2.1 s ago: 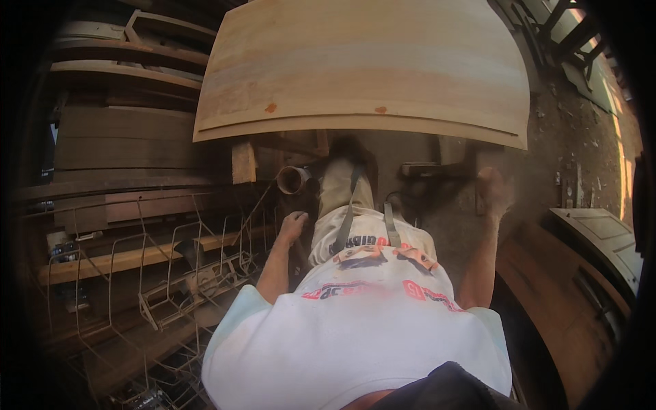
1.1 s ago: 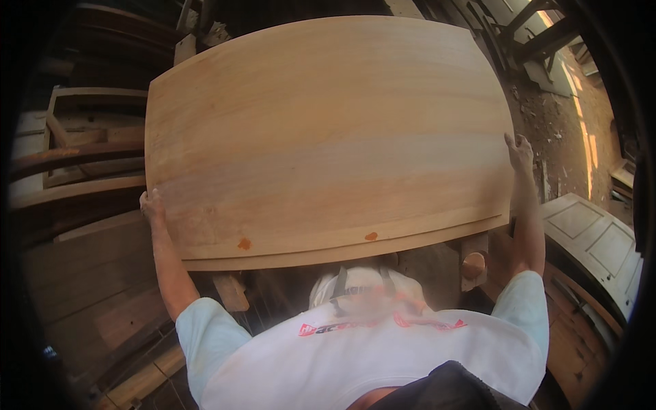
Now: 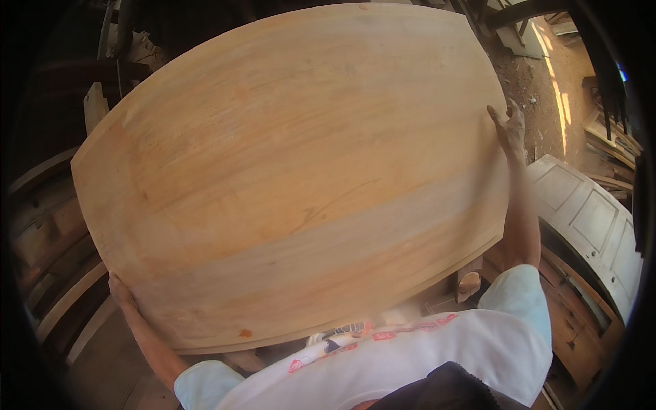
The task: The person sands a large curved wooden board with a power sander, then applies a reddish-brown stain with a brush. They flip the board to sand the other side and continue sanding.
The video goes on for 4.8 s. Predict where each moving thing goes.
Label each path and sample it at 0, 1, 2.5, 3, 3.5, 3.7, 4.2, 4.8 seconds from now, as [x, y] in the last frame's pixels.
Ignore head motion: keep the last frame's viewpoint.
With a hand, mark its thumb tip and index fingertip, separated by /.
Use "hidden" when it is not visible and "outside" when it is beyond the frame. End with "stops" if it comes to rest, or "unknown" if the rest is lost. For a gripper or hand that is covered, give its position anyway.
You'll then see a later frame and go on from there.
large wooden board: [302, 169] [319, 160] [258, 117] [452, 19] [621, 156] [630, 162] [622, 134] [546, 50]
left hand: [111, 268]/[118, 264] [195, 50]/[182, 67] unknown
right hand: [491, 110]/[509, 107] [383, 289]/[366, 273] [545, 267]/[538, 234] [607, 312]/[622, 287] unknown

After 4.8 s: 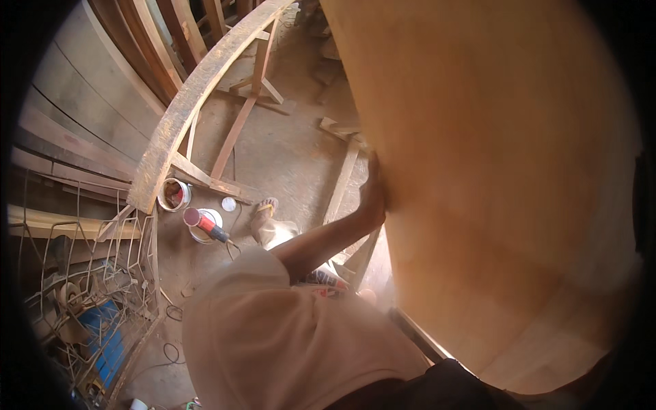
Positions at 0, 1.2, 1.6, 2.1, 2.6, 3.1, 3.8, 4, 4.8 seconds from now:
large wooden board: [492, 174] [292, 105] [266, 124] [249, 138] [285, 147] [297, 159] [306, 155] [318, 168] [348, 216]
small round dish of brown paste: [365, 296] [365, 296] [365, 296] [365, 296] [365, 296] [365, 296] [365, 296] [365, 296] [342, 299]
left hand: [373, 154]/[390, 157] [242, 237]/[258, 232] [241, 257]/[259, 256] [231, 260]/[244, 258] [177, 226]/[185, 220] [143, 177]/[157, 174] [173, 176]/[181, 174] [171, 178]/[178, 179] [170, 160]/[178, 163]
right hand: [600, 199]/[601, 204] outside/[398, 2] [341, 16]/[360, 24] [320, 45]/[336, 50] [380, 158]/[398, 158] [387, 259]/[380, 266] [411, 209]/[408, 223] [409, 216]/[416, 220] [333, 298]/[358, 294]

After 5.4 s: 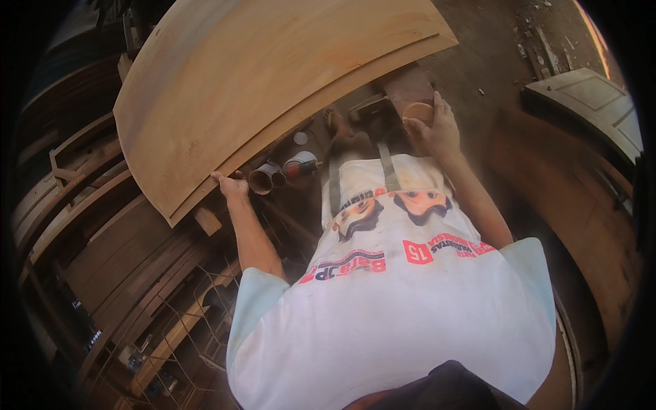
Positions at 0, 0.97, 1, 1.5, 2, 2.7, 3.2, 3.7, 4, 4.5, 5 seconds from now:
large wooden board: [266, 67] [276, 41] stops
small round dish of brown paste: [418, 116] [435, 113] [435, 114] [453, 105] [377, 138] [279, 176] hidden hidden hidden hidden hidden
red and black power sander: [299, 168] [299, 168] [299, 168] [299, 168] [299, 168] [299, 168] [302, 153] [302, 166] [292, 193] [352, 195] [317, 216]
left hand: [209, 172]/[219, 166] [220, 163]/[234, 162] [219, 162]/[233, 160] [238, 134]/[243, 142] [344, 157]/[349, 155] [278, 184]/[283, 181] [332, 191]/[319, 189] [343, 187]/[334, 183] [364, 196]/[358, 177] [398, 204]/[378, 186] [378, 220]/[368, 182]
right hand: [411, 120]/[438, 92] [431, 117]/[447, 92] [431, 116]/[447, 91] [428, 103]/[439, 97] [366, 132]/[372, 130] [360, 142]/[363, 136] [328, 148]/[323, 133] [334, 166]/[334, 153] [339, 187]/[341, 171] [363, 187]/[366, 170] [354, 190]/[353, 157]

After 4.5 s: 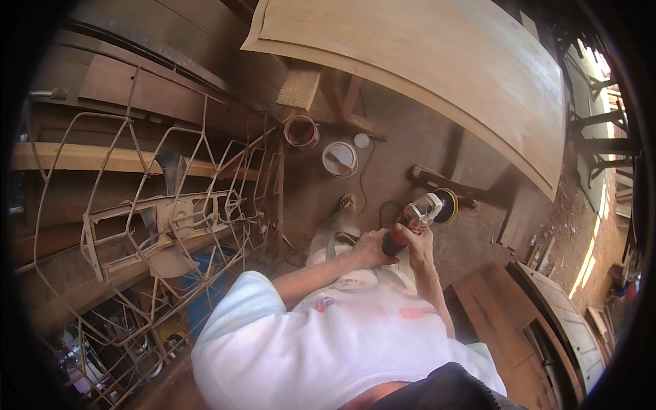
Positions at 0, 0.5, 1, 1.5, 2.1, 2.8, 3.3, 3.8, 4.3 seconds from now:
red and black power sander: [412, 223] [457, 224] [554, 237] [610, 244] [618, 217] [588, 186] [537, 92] [541, 69] [516, 63]
left hand: [395, 260]/[391, 234] [404, 258]/[415, 225] [448, 251]/[450, 222] [506, 264]/[502, 237] [502, 252]/[497, 224] [530, 181]/[518, 177] [482, 134]/[482, 137] [490, 136]/[492, 146] [471, 119]/[476, 130]
right hand: [400, 225]/[406, 215] [435, 223]/[442, 201] [490, 216]/[480, 197] [542, 229]/[528, 216] [528, 206]/[517, 203] [508, 169]/[507, 168] [463, 125]/[472, 129] [474, 135]/[481, 134] [456, 119]/[466, 122]

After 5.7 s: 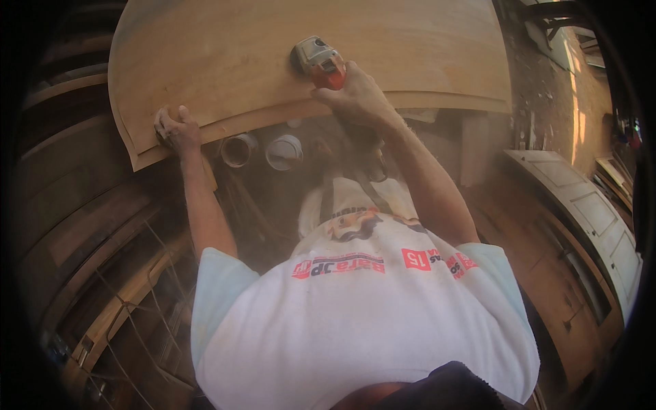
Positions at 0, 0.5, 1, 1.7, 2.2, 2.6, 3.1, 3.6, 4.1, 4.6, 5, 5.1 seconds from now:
red and black power sander: [328, 76] [343, 57] [490, 68] [501, 72] [487, 68] [345, 49] [401, 37] [379, 33] [211, 67] [406, 30] [390, 34] [315, 38]
left hand: [180, 108]/[162, 109] [183, 109]/[164, 107] [178, 113]/[161, 111] [171, 120]/[156, 118] [178, 117]/[162, 112] [175, 116]/[154, 118] [171, 153]/[169, 163] [170, 152]/[182, 154] [174, 150]/[187, 144] [172, 152]/[189, 149] [171, 153]/[184, 145] [168, 156]/[178, 146]
right hand: [331, 88]/[346, 76] [339, 71]/[354, 57] [477, 57]/[476, 62] [488, 63]/[487, 67] [474, 63]/[472, 64] [329, 60]/[340, 57] [382, 35]/[390, 38] [362, 33]/[373, 39] [203, 83]/[224, 64] [392, 25]/[397, 36] [374, 34]/[384, 43] [295, 43]/[314, 46]

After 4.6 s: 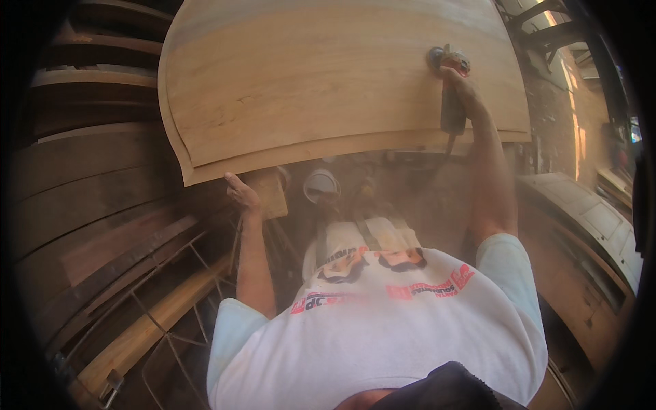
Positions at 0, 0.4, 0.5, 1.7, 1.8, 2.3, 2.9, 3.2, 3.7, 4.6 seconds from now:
red and black power sander: [453, 74] [443, 77] [387, 76] [375, 126] [345, 126] [338, 127] [220, 132] [393, 118] [391, 130] [466, 128]
left hand: [226, 170]/[239, 171] [224, 171]/[232, 166] [221, 173]/[226, 166] [225, 171]/[230, 164] [227, 171]/[235, 165] [264, 175]/[268, 175] [248, 181]/[261, 175] [251, 181]/[263, 179] [249, 181]/[262, 178] [231, 185]/[237, 185]
right hand: [443, 69]/[443, 79] [431, 77]/[435, 85] [371, 78]/[382, 82] [358, 133]/[370, 127] [326, 138]/[341, 132] [317, 134]/[331, 122] [217, 148]/[235, 132] [376, 122]/[386, 119] [373, 137]/[384, 129] [459, 130]/[459, 131]

